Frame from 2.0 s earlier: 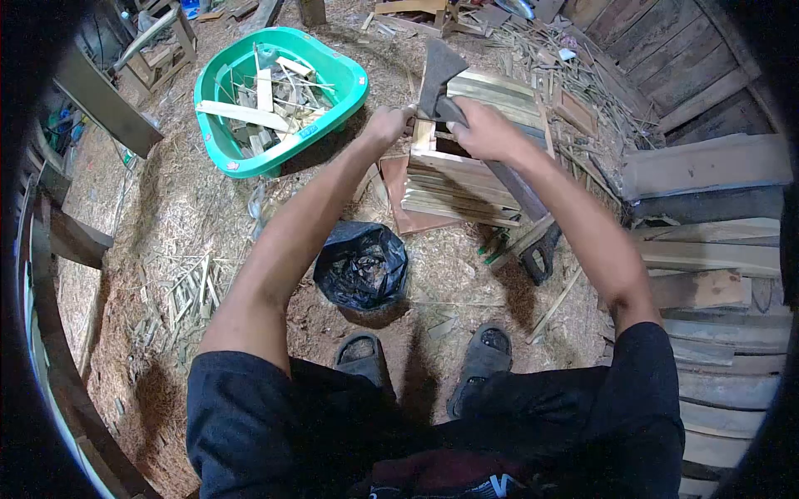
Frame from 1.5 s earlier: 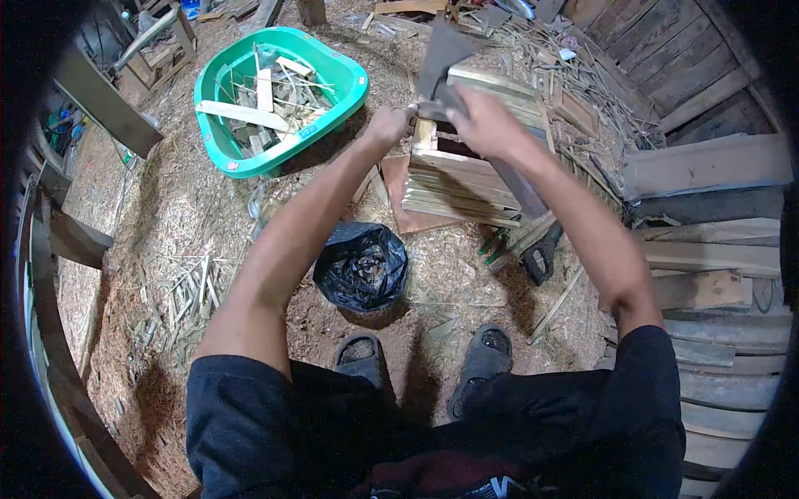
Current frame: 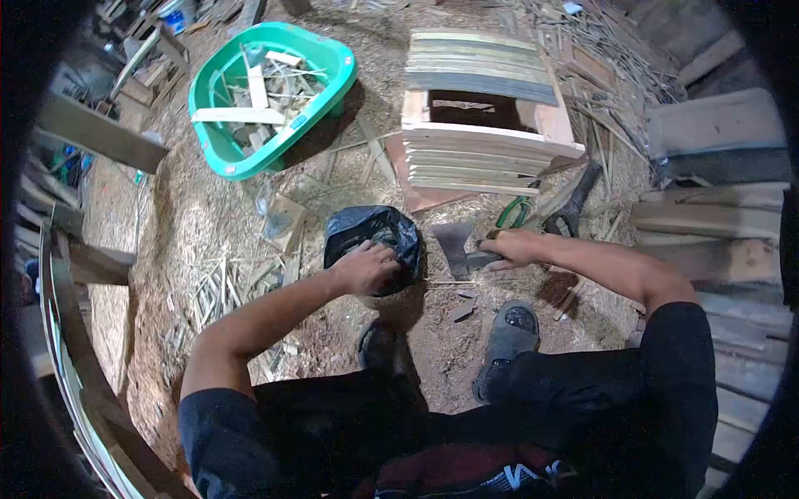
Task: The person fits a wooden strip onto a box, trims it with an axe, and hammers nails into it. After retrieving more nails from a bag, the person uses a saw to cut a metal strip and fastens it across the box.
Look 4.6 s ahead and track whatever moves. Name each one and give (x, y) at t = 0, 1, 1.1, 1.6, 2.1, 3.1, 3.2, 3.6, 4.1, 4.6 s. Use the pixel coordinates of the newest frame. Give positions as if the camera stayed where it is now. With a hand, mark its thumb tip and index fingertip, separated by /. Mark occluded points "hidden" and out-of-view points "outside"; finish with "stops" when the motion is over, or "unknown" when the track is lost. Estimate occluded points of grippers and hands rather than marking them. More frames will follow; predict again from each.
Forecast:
axe with a dark wooden handle: (484, 258) (506, 238) stops
long gray strip: (556, 200) (556, 200) (556, 200) (556, 200) (571, 189) (611, 155) (610, 145) (556, 96) (519, 103) (515, 102)
left hand: (382, 279)/(394, 266) (385, 253)/(395, 241) (411, 244)/(420, 236) (520, 241)/(535, 230) (540, 236)/(541, 217) (586, 214)/(580, 196) (590, 220)/(582, 199) (487, 107)/(484, 98) (376, 54)/(378, 58) (403, 87)/(403, 97)
right hand: (488, 272)/(483, 250) (422, 246)/(415, 239) (448, 242)/(444, 232) (552, 239)/(552, 227) (558, 210)/(553, 203) (607, 171)/(607, 163) (603, 165)/(602, 154) (578, 148)/(575, 126) (545, 121)/(541, 102) (548, 105)/(548, 89)

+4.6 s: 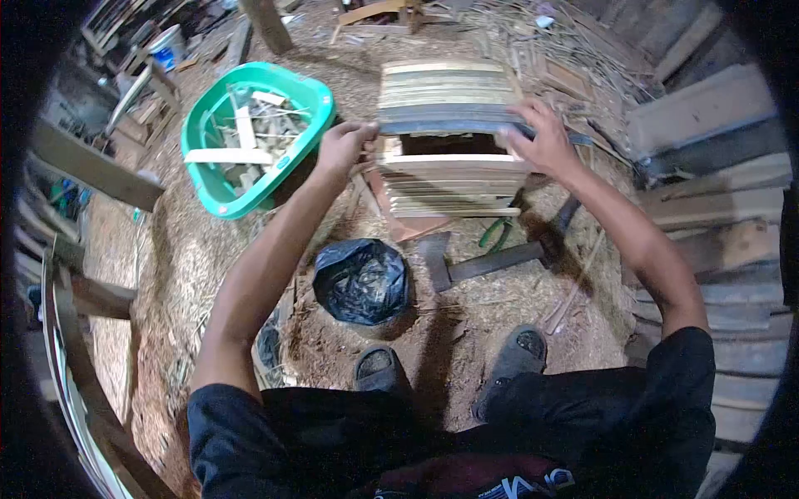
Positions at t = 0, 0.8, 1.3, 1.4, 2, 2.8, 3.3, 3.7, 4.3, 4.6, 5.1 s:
long gray strip: (481, 127) (481, 125) (458, 125) (454, 124) (452, 123) (458, 122) (463, 124) (480, 124) (471, 125) stops
right hand: (513, 126)/(512, 110) (550, 134)/(547, 126) (540, 132)/(536, 120) (541, 132)/(538, 120) (541, 131)/(539, 120) (550, 129)/(543, 118) (542, 138)/(536, 121) (577, 111)/(569, 83) (534, 126)/(533, 123) stops

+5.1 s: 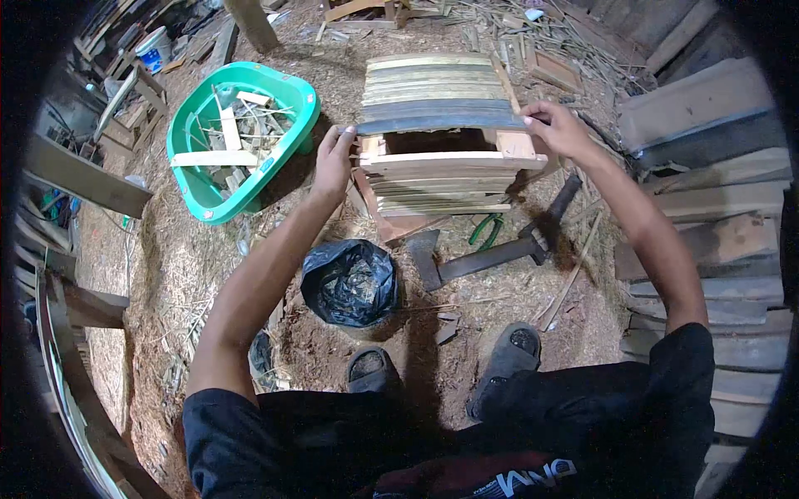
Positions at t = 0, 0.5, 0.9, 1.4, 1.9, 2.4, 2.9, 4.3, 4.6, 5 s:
long gray strip: (452, 122) (458, 121) (458, 121) (442, 122) (453, 121) (437, 75) (405, 168) outside hidden hidden
hand saw with a dark handle: (554, 213) (554, 213) (554, 213) (554, 213) (554, 213) (554, 213) (554, 213) (689, 37) hidden hidden
left hand: (349, 128)/(359, 128) (348, 128)/(360, 130) (348, 129)/(358, 132) (335, 124)/(345, 123) (356, 133)/(353, 118) (326, 101)/(313, 92) (425, 185)/(437, 187) (584, 17)/(569, 26) unknown
right hand: (524, 121)/(519, 116) (522, 118)/(521, 118) (532, 129)/(517, 111) (510, 119)/(514, 111) (500, 129)/(503, 115) (508, 128)/(514, 119) (491, 198)/(482, 193) (748, 84)/(733, 112) unknown

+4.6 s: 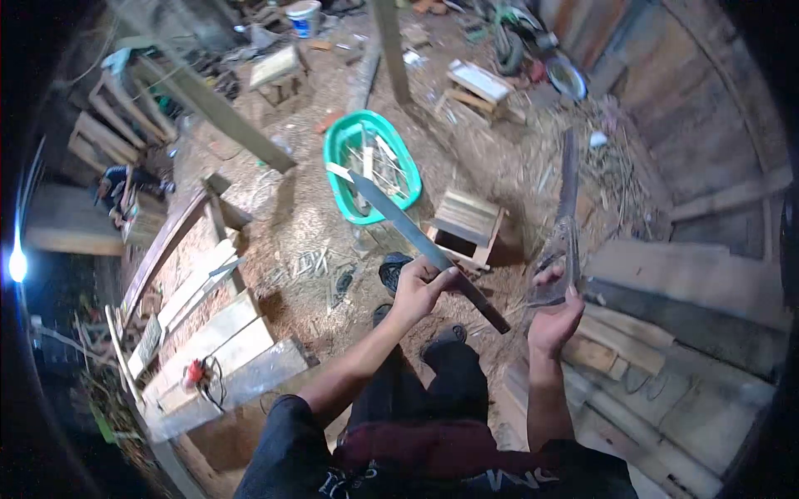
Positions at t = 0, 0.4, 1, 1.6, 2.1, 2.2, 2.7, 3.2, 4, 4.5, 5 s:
long gray strip: (427, 247) (242, 322) (135, 380) (143, 387) (174, 374) (201, 365) (230, 329) (230, 321) stops
hand saw with a dark handle: (566, 225) (421, 218) (152, 353) (118, 329) (150, 295) (162, 296) (207, 266) (242, 296) (244, 297) (243, 296) (229, 299)
left hand: (454, 268)/(455, 261) (275, 342)/(275, 319) (132, 385)/(134, 375) (141, 385)/(144, 375) (161, 375)/(160, 376) (186, 361)/(171, 355) (229, 316)/(218, 313) (222, 311)/(214, 314) (222, 315)/(214, 325) stops
right hand: (581, 284)/(558, 277) (415, 328)/(428, 328) (182, 379)/(189, 370) (145, 341)/(148, 335) (175, 301)/(174, 293) (186, 303)/(187, 294) (218, 278)/(229, 278) (251, 294)/(259, 296) (249, 296)/(258, 297) (247, 295)/(255, 296) (234, 297)/(244, 299)

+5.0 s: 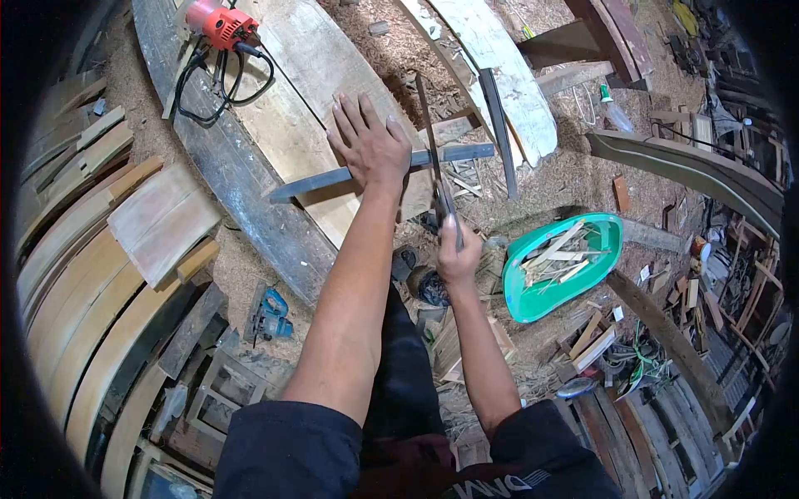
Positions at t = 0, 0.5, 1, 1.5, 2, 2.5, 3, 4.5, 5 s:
hand saw with a dark handle: (438, 172) (442, 204) (447, 227) (446, 211) (439, 186) (434, 162) (436, 170) (435, 157) (435, 162)
right hand: (451, 229)/(444, 249) (450, 263)/(446, 273) (454, 279)/(450, 290) (455, 266)/(451, 281) (451, 237)/(447, 254) (444, 214)/(444, 233) (448, 224)/(446, 245) (444, 204)/(438, 223) (442, 205)/(441, 228)

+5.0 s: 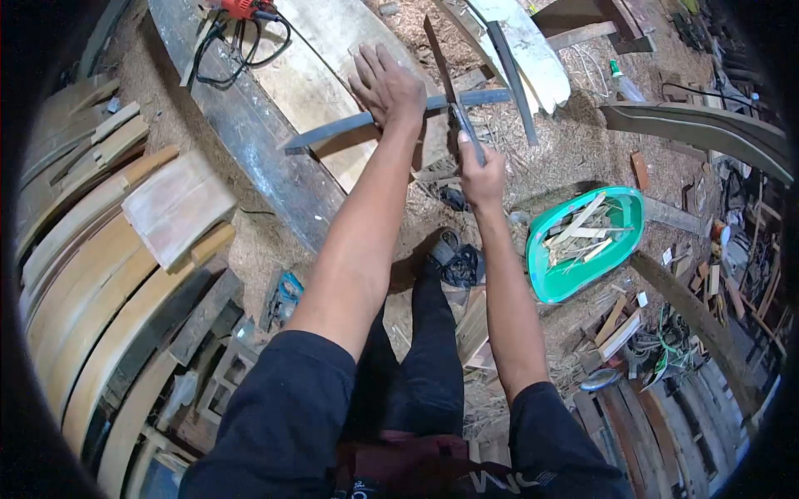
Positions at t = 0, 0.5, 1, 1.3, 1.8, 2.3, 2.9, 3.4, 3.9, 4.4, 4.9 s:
hand saw with a dark handle: (451, 97) (451, 99) (456, 111) (456, 116) (451, 104) (460, 129) (473, 172) (473, 155) (463, 128) (453, 107) (449, 93)
right hand: (461, 138)/(461, 166) (466, 148)/(468, 175) (469, 159)/(472, 184) (471, 161)/(470, 184) (465, 160)/(467, 184) (470, 175)/(475, 199) (482, 223)/(482, 246) (484, 210)/(483, 234) (480, 175)/(479, 201) (467, 153)/(470, 181) (462, 135)/(465, 164)

